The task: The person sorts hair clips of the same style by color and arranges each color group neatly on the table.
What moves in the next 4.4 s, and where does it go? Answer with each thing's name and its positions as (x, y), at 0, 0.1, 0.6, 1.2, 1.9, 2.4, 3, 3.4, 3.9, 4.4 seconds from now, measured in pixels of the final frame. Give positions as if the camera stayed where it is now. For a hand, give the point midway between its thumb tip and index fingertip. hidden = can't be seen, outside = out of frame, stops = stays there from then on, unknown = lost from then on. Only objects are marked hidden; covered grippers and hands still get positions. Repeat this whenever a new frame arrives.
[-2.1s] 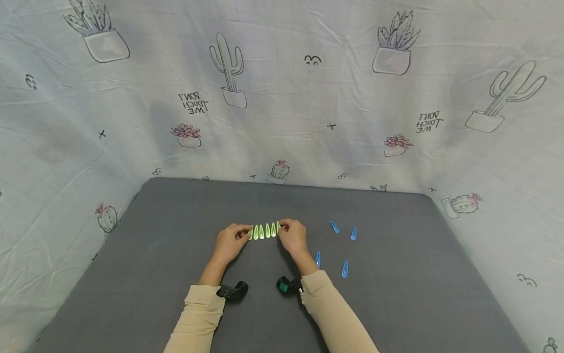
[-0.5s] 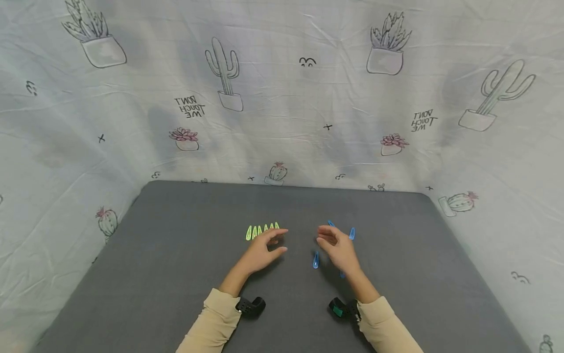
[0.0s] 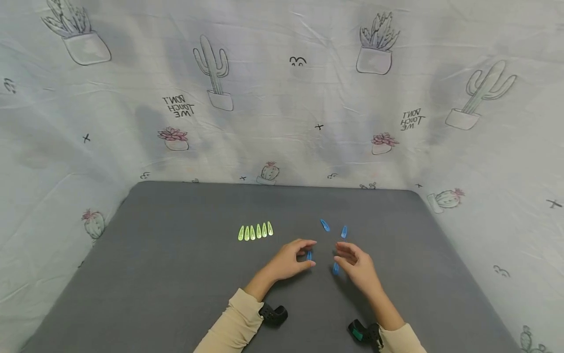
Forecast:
blue snap hair clip: (309, 256) (309, 256) (309, 256) (309, 255) (299, 255) (266, 246) (241, 250) stops
left hand: (313, 254) (314, 255) (308, 255) (308, 256) (298, 256) (264, 246) (237, 247) (234, 250) (237, 253) (237, 253)
right hand: (333, 253) (336, 257) (335, 266) (333, 266) stops

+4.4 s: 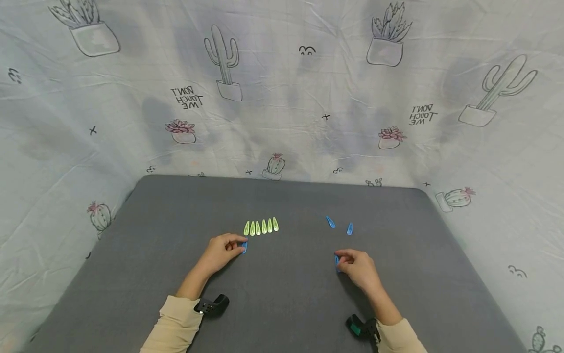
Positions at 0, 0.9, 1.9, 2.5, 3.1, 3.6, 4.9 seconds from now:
blue snap hair clip: (337, 261) (263, 246) (249, 244) stops
right hand: (336, 261) (260, 244) (248, 243) (264, 236) (312, 228) (344, 225) (348, 228)

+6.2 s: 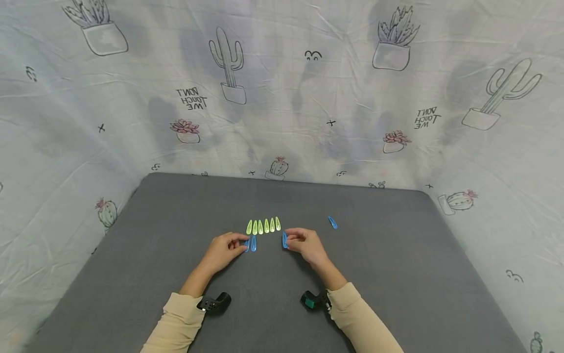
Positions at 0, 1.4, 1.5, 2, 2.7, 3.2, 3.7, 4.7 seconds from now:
blue snap hair clip: (285, 240) (260, 243) stops
right hand: (283, 239) (258, 241) (258, 241) (276, 236) (316, 225) (334, 222) (331, 221) (329, 226)

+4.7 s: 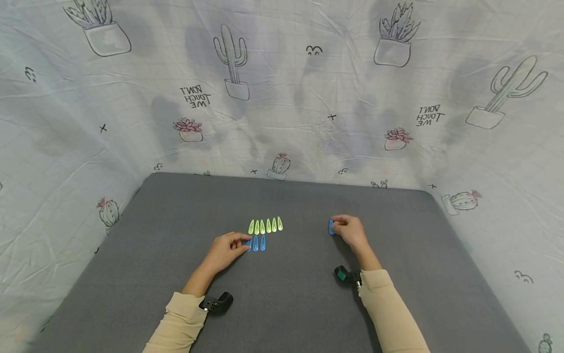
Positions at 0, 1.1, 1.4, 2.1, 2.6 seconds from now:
blue snap hair clip: (331, 227) (297, 236) (289, 238) (271, 243) (270, 242)
right hand: (331, 224) (295, 233) (286, 234) (268, 240) (268, 239)

